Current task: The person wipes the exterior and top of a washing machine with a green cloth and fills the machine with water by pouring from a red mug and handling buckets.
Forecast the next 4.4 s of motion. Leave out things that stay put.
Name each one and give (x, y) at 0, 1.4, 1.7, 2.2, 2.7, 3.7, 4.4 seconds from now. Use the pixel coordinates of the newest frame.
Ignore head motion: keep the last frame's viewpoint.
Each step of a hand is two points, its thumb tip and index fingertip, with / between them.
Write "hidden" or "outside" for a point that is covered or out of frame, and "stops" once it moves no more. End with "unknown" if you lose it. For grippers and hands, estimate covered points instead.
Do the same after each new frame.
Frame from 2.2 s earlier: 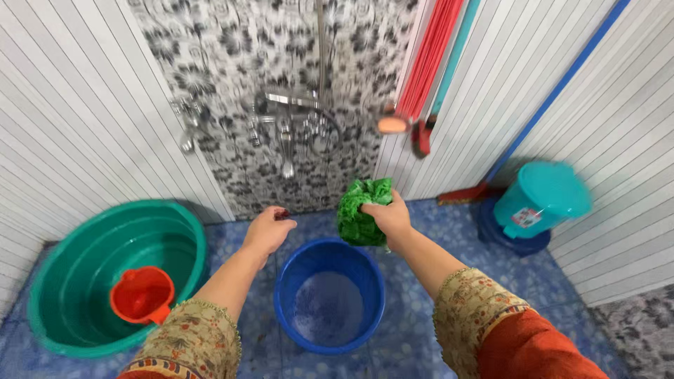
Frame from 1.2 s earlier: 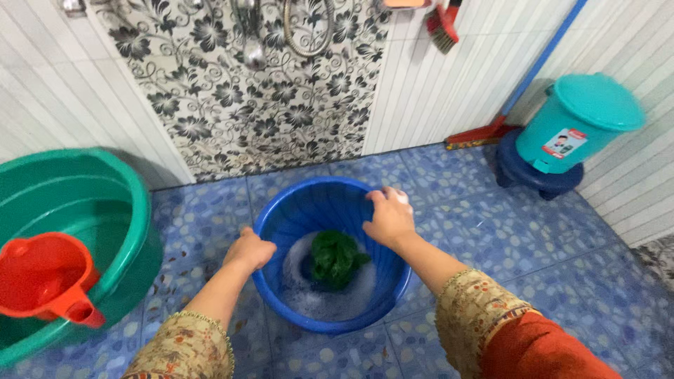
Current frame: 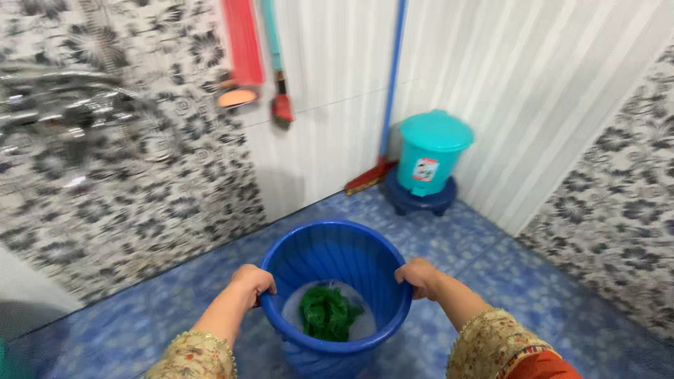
blue plastic bucket: (335, 290) (478, 226) (477, 218) (468, 204) (460, 203) (460, 203) hidden
left hand: (275, 290)/(270, 289) (448, 236)/(430, 210) (455, 243)/(443, 219) (443, 225)/(439, 207) (433, 234)/(429, 201) (89, 253)/(52, 201) outside
right hand: (399, 279)/(399, 279) (481, 275)/(480, 263) (484, 261)/(483, 250) (481, 244)/(480, 230) (478, 237)/(481, 215) (246, 197)/(247, 154) (14, 311)/(11, 262)

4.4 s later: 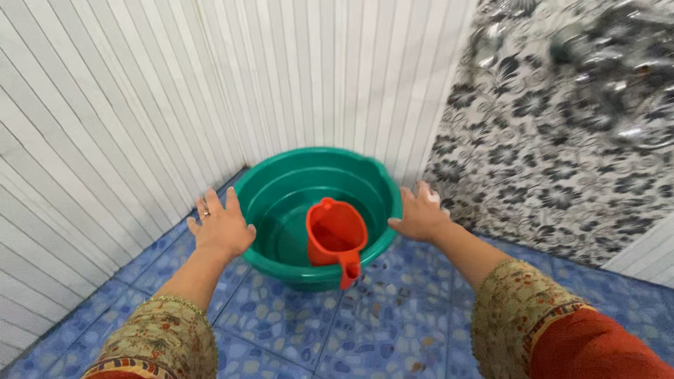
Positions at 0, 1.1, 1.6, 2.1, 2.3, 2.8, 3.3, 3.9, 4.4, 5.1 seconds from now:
large green plastic tub: (316, 216) (301, 209) (378, 224) (454, 258) (457, 262) (461, 270) (501, 260) stops
chrome mixer tap knob: hidden hidden hidden (572, 79) (572, 79) (572, 79) (572, 79) (572, 79) (572, 79) (547, 71)
left hand: (251, 228)/(227, 188) (251, 240)/(244, 242) (311, 245)/(301, 243) (381, 269)/(369, 261) (383, 272)/(372, 266) (380, 278)/(361, 270) (425, 211)/(408, 170) (501, 149)/(509, 93) (490, 144)/(492, 97) (470, 153)/(472, 110)
right hand: (390, 224)/(404, 188) (381, 229)/(404, 202) (452, 262)/(484, 234) (527, 305)/(559, 282) (528, 308)/(557, 287) (531, 324)/(561, 299) (587, 234)/(591, 218) (566, 150)/(586, 106) (512, 129)/(540, 77) (532, 90)/(523, 71)

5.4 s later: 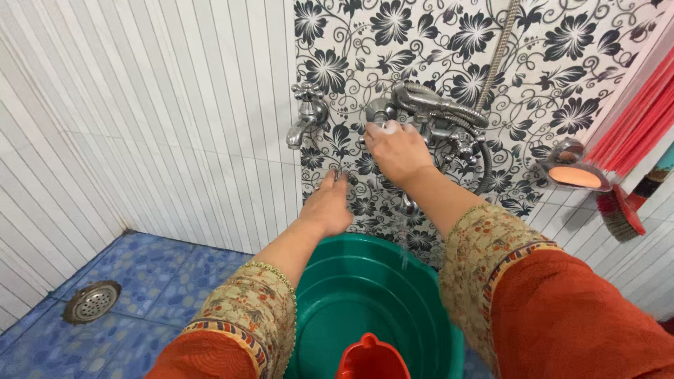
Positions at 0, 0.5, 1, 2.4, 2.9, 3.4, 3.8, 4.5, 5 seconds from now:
red plastic mug: (372, 360) (372, 360) (372, 360) (450, 324) (419, 340) (388, 346) (394, 333) (364, 320) (364, 320)
chrome mixer tap knob: (374, 138) (394, 142) stops
left hand: (342, 213)/(341, 173) (343, 223)/(346, 184) (355, 256)/(356, 212) (352, 311)/(347, 285) (341, 314)/(337, 284) (351, 352)/(349, 319) (332, 362)/(327, 329) (266, 201)/(269, 166) (281, 177)/(276, 132)
right hand: (381, 150)/(375, 141) (407, 192)/(388, 174) (453, 242)/(445, 221) (450, 302)/(442, 286) (447, 315)/(437, 297) outside/(390, 364) (409, 359)/(408, 340) (320, 229)/(321, 196) (312, 128)/(328, 98)

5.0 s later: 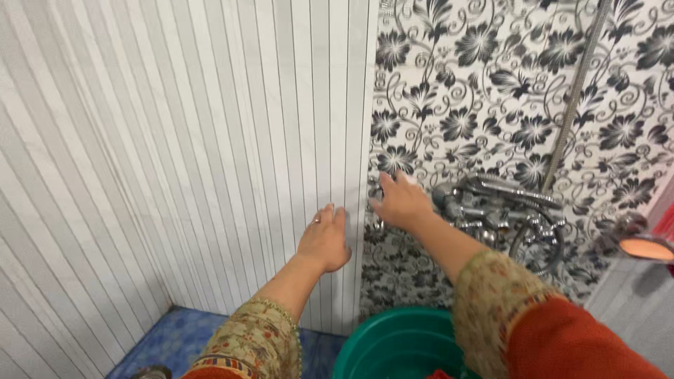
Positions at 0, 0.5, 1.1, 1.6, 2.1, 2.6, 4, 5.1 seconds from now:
large green plastic tub: (400, 347) (400, 347) (400, 347) (400, 347) (400, 347) outside outside outside
red plastic mug: (438, 376) (438, 376) (438, 376) (438, 376) (438, 376) (438, 376) outside (396, 332)
left hand: (346, 249)/(339, 207) (336, 272)/(331, 232) (327, 293)/(326, 254) (332, 312)/(331, 275) outside/(337, 347) outside/(324, 364) outside/(306, 357) (336, 373)/(319, 341)
right hand: (374, 203)/(384, 175) (370, 185)/(373, 179) (388, 185)/(370, 182) (408, 233)/(385, 201) outside outside outside (419, 316)/(418, 326)

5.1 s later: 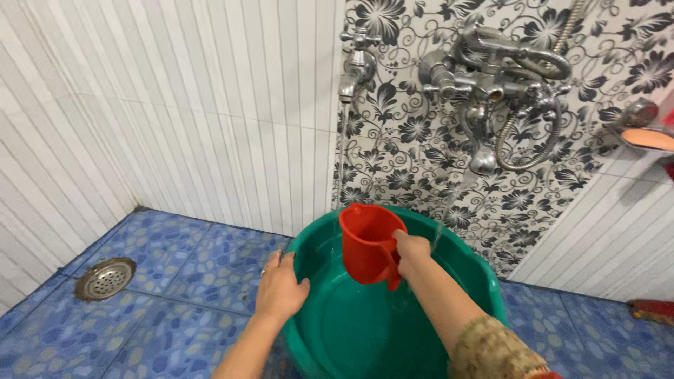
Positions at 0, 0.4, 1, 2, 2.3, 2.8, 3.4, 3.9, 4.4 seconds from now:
red plastic mug: (371, 243) (352, 213) (350, 148) hidden hidden hidden hidden hidden hidden
left hand: (305, 280)/(289, 250) (307, 264)/(291, 233) (292, 163)/(279, 120) unknown
right hand: (396, 230)/(395, 240) (377, 204)/(377, 214) (381, 178)/(390, 191) unknown

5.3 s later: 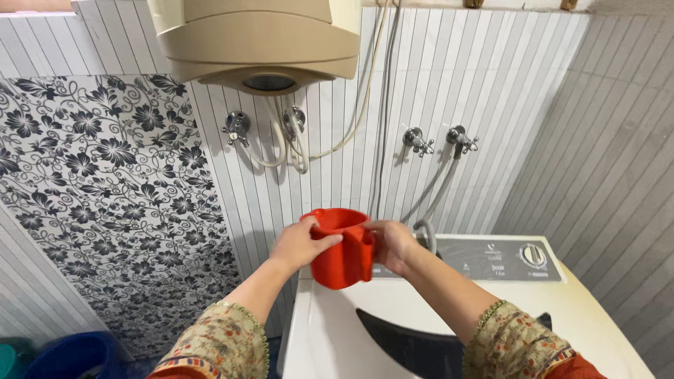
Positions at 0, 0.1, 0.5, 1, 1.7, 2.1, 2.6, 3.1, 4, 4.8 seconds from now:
red plastic mug: (338, 247) (331, 245) (293, 250) (297, 255) (307, 251) (323, 244) (316, 250) (309, 255) (299, 263) (339, 248)
left hand: (339, 242)/(319, 230) (333, 241)/(312, 231) (304, 258)/(292, 235) (304, 268)/(297, 244) (311, 263)/(307, 240) (326, 258)/(321, 236) (324, 260)/(314, 238) (314, 265)/(306, 242) (301, 276)/(297, 250) (349, 254)/(331, 234)
right hand: (370, 223)/(360, 228) (366, 227)/(355, 233) (371, 263)/(375, 246) (337, 270)/(345, 242) (312, 277)/(313, 260) (324, 279)/(328, 254) (355, 268)/(364, 245) (342, 282)/(353, 257) (324, 282)/(332, 265) (374, 255)/(363, 258)

